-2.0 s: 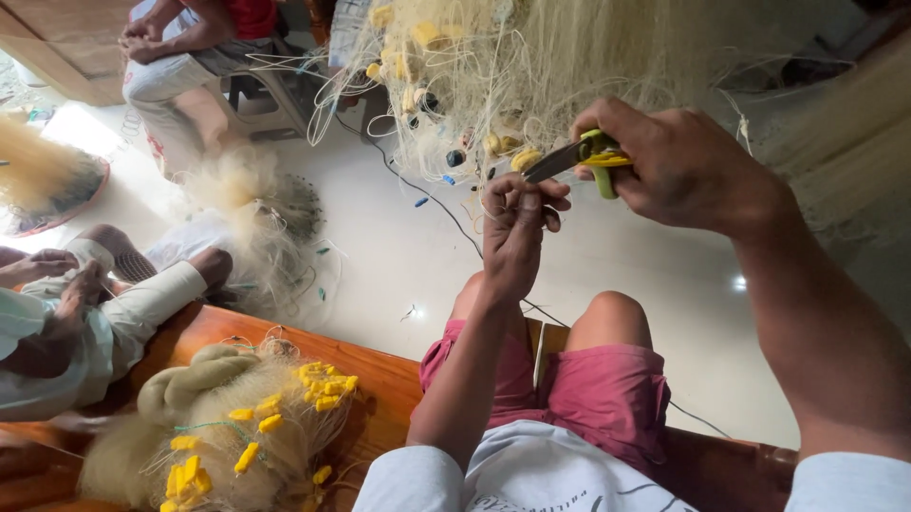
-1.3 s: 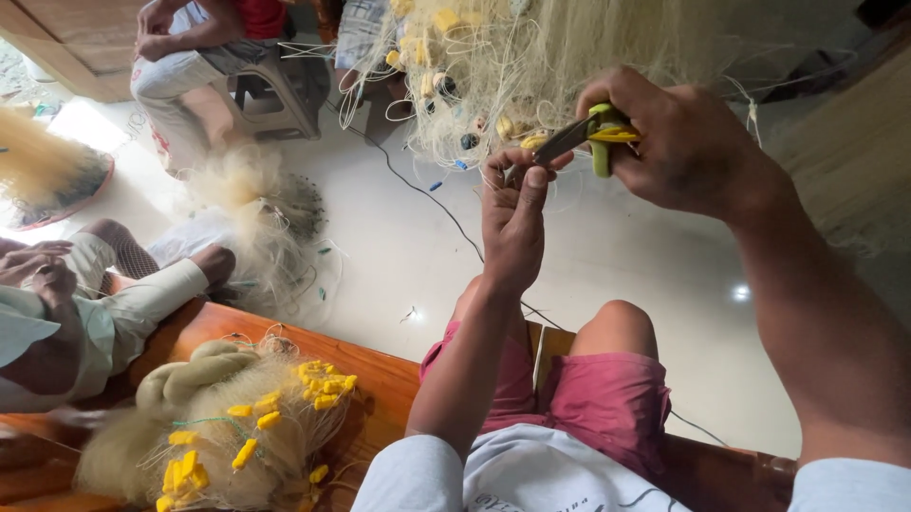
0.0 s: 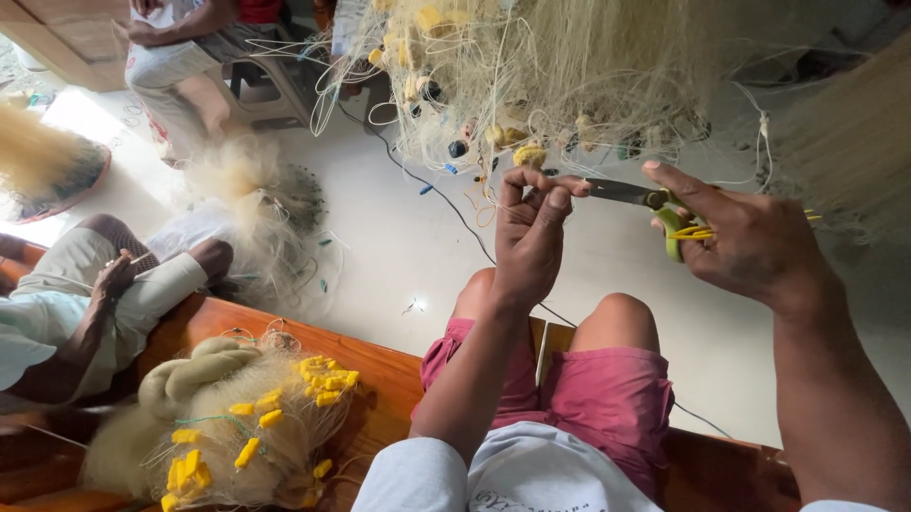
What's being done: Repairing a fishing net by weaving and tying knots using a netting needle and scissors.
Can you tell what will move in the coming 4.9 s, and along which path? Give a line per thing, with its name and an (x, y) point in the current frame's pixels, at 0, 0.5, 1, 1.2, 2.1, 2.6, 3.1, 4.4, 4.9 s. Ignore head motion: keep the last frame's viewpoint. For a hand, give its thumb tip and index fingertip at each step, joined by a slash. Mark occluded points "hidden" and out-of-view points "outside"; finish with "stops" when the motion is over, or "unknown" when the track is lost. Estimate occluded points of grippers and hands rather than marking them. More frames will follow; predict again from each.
green-handled scissors: (658, 201) (658, 199) (666, 199) (606, 210) (806, 274) (902, 264) (879, 241) (575, 337) (578, 342)
yellow netting needle: (705, 232) (702, 228) (653, 233) (582, 257) (742, 292) (804, 284) (786, 263) (620, 373) (619, 365)
pale fishing net with floats and weights: (520, 82) (515, 81) (527, 73) (528, 70) (567, 60) (589, 46) (592, 33) (603, 58) (587, 77)
left hand: (561, 199)/(545, 186) (564, 201)/(546, 189) (520, 176)/(512, 172) (519, 179)/(512, 172) (603, 189)/(597, 174) (669, 115)/(687, 102) (636, 96)/(636, 109) (391, 105)/(393, 87) (532, 117)/(511, 105)
right hand: (697, 233)/(656, 164) (684, 221)/(656, 165) (627, 213)/(643, 200) (595, 212)/(585, 211) (754, 247)/(799, 260) (837, 239)/(880, 258) (813, 213)/(858, 229) (585, 356)/(567, 332) (601, 356)/(584, 337)

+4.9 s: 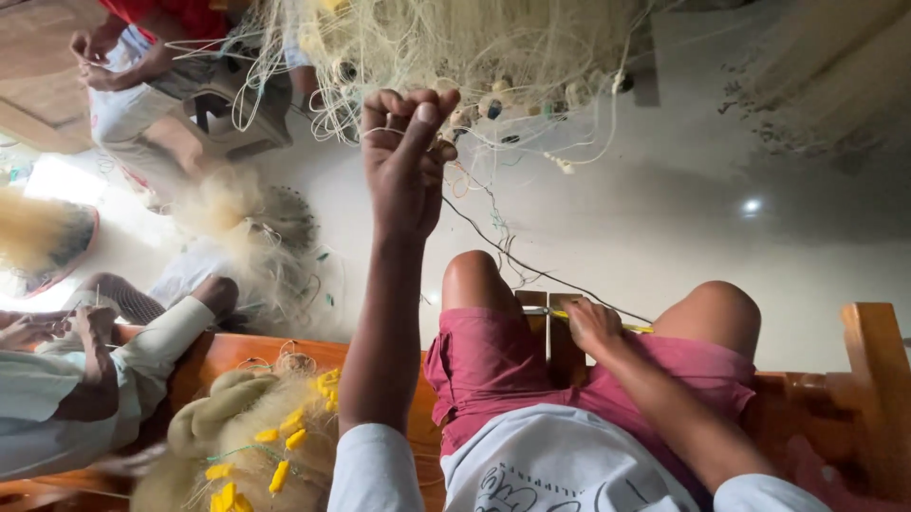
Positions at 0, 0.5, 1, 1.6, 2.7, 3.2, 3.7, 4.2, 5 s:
green-handled scissors: (558, 311) (518, 313) stops
yellow netting needle: (605, 323) (665, 230) (617, 29) outside hidden (549, 113) (574, 100) (613, 83) (638, 70)
pale fishing net with floats and weights: (463, 60) (439, 47) (431, 33) (430, 21) (426, 34) (423, 28) (426, 24) (425, 26) (411, 35)
left hand: (419, 114)/(396, 107) (439, 108)/(426, 95) (528, 143)/(494, 106) (512, 115)/(479, 103) (483, 130)/(456, 120) (508, 134)/(476, 122) (512, 141)/(476, 129) (512, 142)/(475, 131) (487, 138)/(453, 128)
right hand: (585, 318)/(565, 304) (660, 191)/(654, 196) outside outside outside (536, 152)/(524, 87) (562, 112)/(556, 94) (585, 100)/(591, 84) (605, 88)/(613, 81)

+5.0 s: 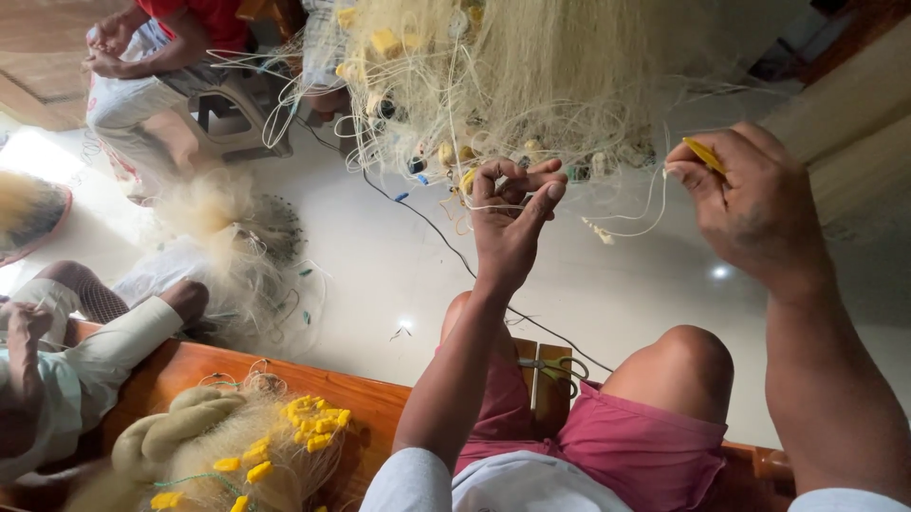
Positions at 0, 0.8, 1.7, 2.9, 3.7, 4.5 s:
yellow netting needle: (707, 156) (641, 174) (644, 157) (648, 153) (633, 121) (578, 135)
left hand: (554, 192)/(519, 176) (563, 183)/(529, 174) (574, 170)/(538, 162) (569, 175)/(530, 171) (557, 162)/(523, 159) (563, 161)/(539, 148)
right hand: (673, 166)/(681, 161) (593, 180)/(596, 172) (598, 168)/(595, 166) (599, 171)/(595, 169) (643, 116)/(611, 107) (555, 153)/(548, 125)

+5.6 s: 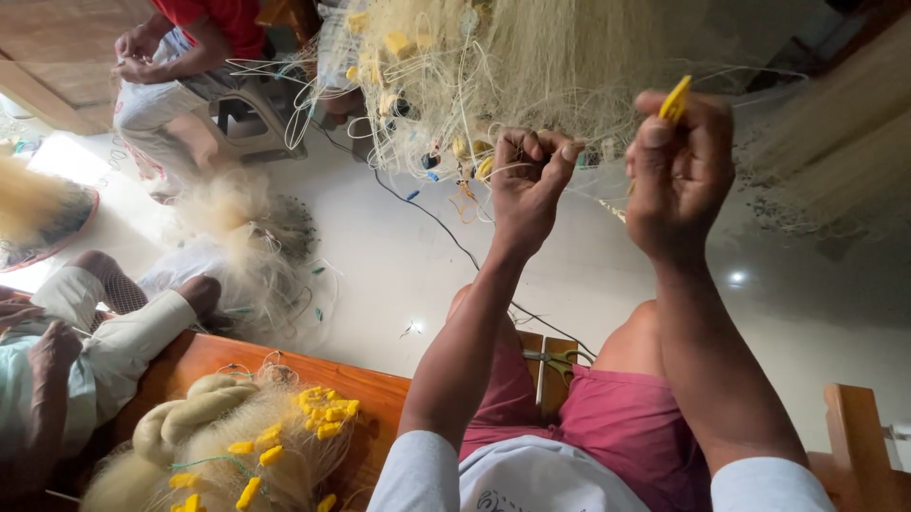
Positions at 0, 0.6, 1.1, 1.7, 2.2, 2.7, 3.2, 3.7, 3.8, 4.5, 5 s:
yellow netting needle: (669, 111) (659, 268) (603, 281) (694, 353) (634, 122) (566, 127) (743, 231) (627, 377) (648, 378) (659, 125) (568, 119)
pale fishing net with floats and weights: (505, 77) (511, 84) (528, 86) (525, 76) (507, 69) (498, 72) (511, 76) (516, 81) (518, 81) (511, 76) (508, 73)
left hand: (568, 154)/(534, 156) (562, 152)/(533, 155) (569, 158)/(535, 165) (548, 172)/(531, 161) (503, 142)/(501, 145) (543, 143)/(548, 136) (533, 138)/(531, 145) (568, 145)/(537, 152) (569, 143)/(536, 151) (518, 127)/(526, 135) (551, 130)/(559, 128)
right hand: (659, 128)/(656, 98) (641, 264)/(626, 273) (586, 278)/(584, 305) (650, 342)/(655, 330) (598, 130)/(598, 112) (547, 149)/(544, 124) (709, 244)/(731, 218) (595, 371)/(583, 359) (598, 370)/(592, 354) (643, 123)/(637, 100) (561, 138)/(573, 91)

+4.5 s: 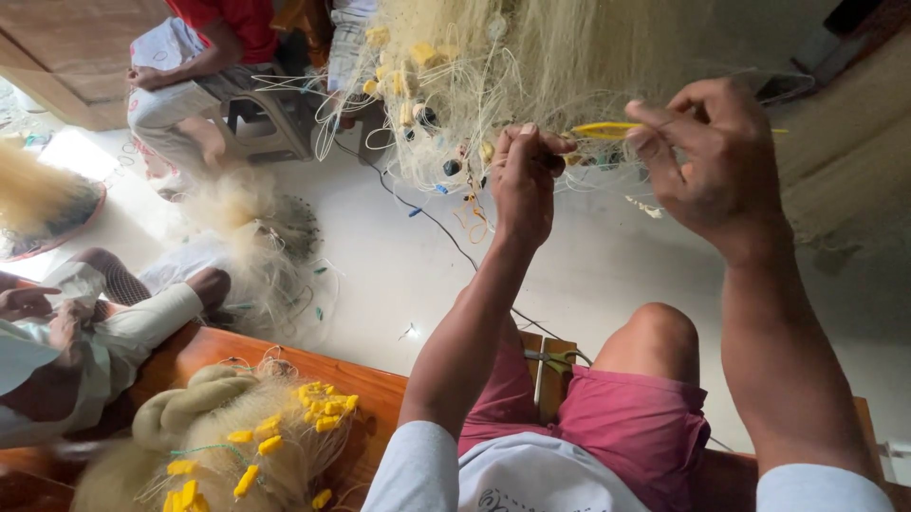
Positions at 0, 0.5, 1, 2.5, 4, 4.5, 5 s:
yellow netting needle: (662, 129) (575, 121) (861, 179) (628, 163) (566, 434) (652, 366) (674, 83)
left hand: (526, 129)/(532, 137) (557, 133)/(565, 131) (544, 131)/(538, 139) (532, 153)/(562, 132) (541, 150)/(554, 153) (582, 157)/(569, 130) (584, 167)/(557, 155)
right hand: (646, 127)/(641, 105) (567, 140)/(580, 94) (817, 218)/(816, 191) (644, 170)/(644, 151) (552, 438)/(549, 419) (642, 370)/(623, 366) (666, 91)/(638, 95)

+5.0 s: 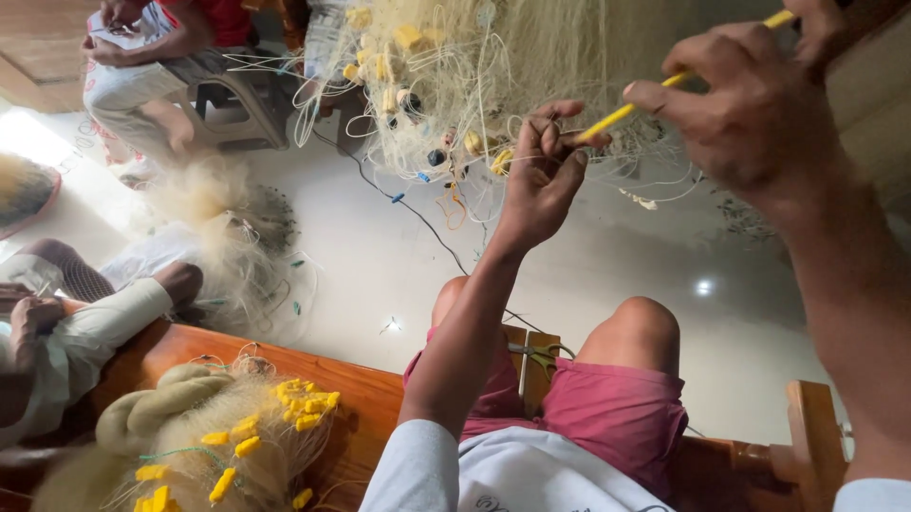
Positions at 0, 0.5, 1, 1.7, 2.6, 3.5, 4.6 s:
yellow netting needle: (676, 80) (698, 248) (845, 294) (825, 208) (702, 286) (601, 139) (628, 274)
left hand: (582, 163)/(555, 150) (563, 162)/(547, 160) (557, 167)/(531, 169) (562, 167)/(535, 170) (509, 176)/(492, 183) (502, 153)/(499, 164) (519, 152)/(498, 162)
right hand: (668, 87)/(639, 90) (676, 234)/(670, 232) (814, 316)/(820, 273) (745, 225)/(739, 185) (651, 292)/(640, 277) (587, 133)/(590, 129) (616, 292)/(620, 270)

